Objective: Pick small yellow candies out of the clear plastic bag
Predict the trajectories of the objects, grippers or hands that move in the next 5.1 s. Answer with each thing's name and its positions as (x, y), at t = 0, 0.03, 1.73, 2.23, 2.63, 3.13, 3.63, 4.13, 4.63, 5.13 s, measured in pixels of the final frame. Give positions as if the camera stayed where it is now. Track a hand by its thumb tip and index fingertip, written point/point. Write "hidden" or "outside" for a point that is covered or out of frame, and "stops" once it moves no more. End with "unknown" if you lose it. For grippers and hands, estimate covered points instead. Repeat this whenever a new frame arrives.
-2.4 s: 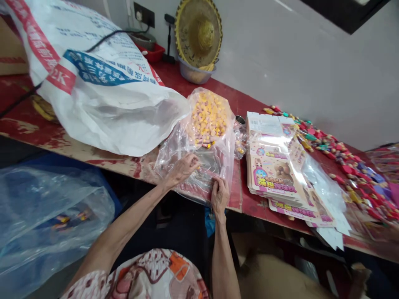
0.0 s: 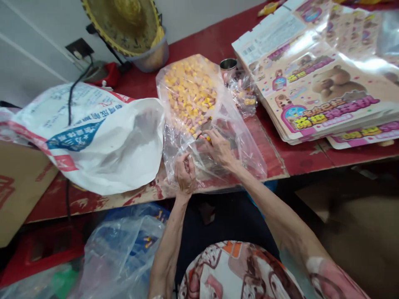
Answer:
small yellow and pink candy: (207, 139) (207, 143) hidden hidden (214, 167) (212, 162) stops
left hand: (190, 160)/(189, 154) (191, 161)/(191, 155) (192, 162)/(194, 159) (195, 161)/(195, 158) (197, 161)/(197, 158) (190, 159)/(188, 158) (194, 159)/(193, 158) (187, 160)/(186, 159) (187, 160)/(186, 162) (192, 160)/(192, 159)

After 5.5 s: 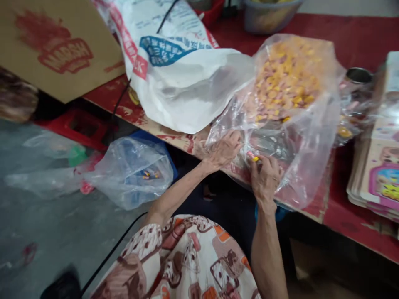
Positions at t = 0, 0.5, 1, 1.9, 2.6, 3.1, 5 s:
bunch of small yellow and pink candies: (235, 147) (229, 149) (223, 150) (219, 145) (222, 149) (223, 152) (231, 141)
small yellow and pink candy: (254, 158) (235, 155) (237, 156) (235, 156) (236, 156) (241, 148) (249, 147)
left hand: (237, 144)/(238, 143) (224, 143)/(226, 142) (226, 139)/(223, 139) (218, 139)/(219, 139) (228, 140)/(232, 137) (221, 139)/(226, 136) (235, 129)/(231, 130)
right hand: (252, 158)/(252, 157) (233, 157)/(236, 155) (237, 156)/(237, 154) (231, 157)/(236, 154) (235, 158)/(236, 153) (244, 147)/(241, 149) (248, 148)/(244, 145)

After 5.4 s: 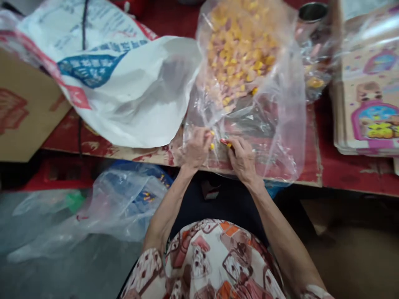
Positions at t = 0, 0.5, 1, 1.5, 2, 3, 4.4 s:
bunch of small yellow and pink candies: (211, 140) (213, 137) (214, 134) (215, 130) (216, 132) (218, 134) hidden
left hand: (209, 134)/(208, 133) (212, 140)/(213, 144) unknown
right hand: (228, 144)/(224, 141) (220, 146)/(220, 144) (220, 149)/(223, 145) (226, 145)/(226, 142) (219, 150)/(219, 145) (232, 146)/(228, 140) (226, 151)/(225, 145)

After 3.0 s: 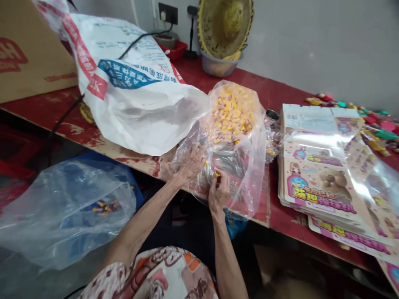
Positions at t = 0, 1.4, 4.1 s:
left hand: (202, 157)/(206, 152) (197, 171)/(200, 171) (183, 117)/(185, 118)

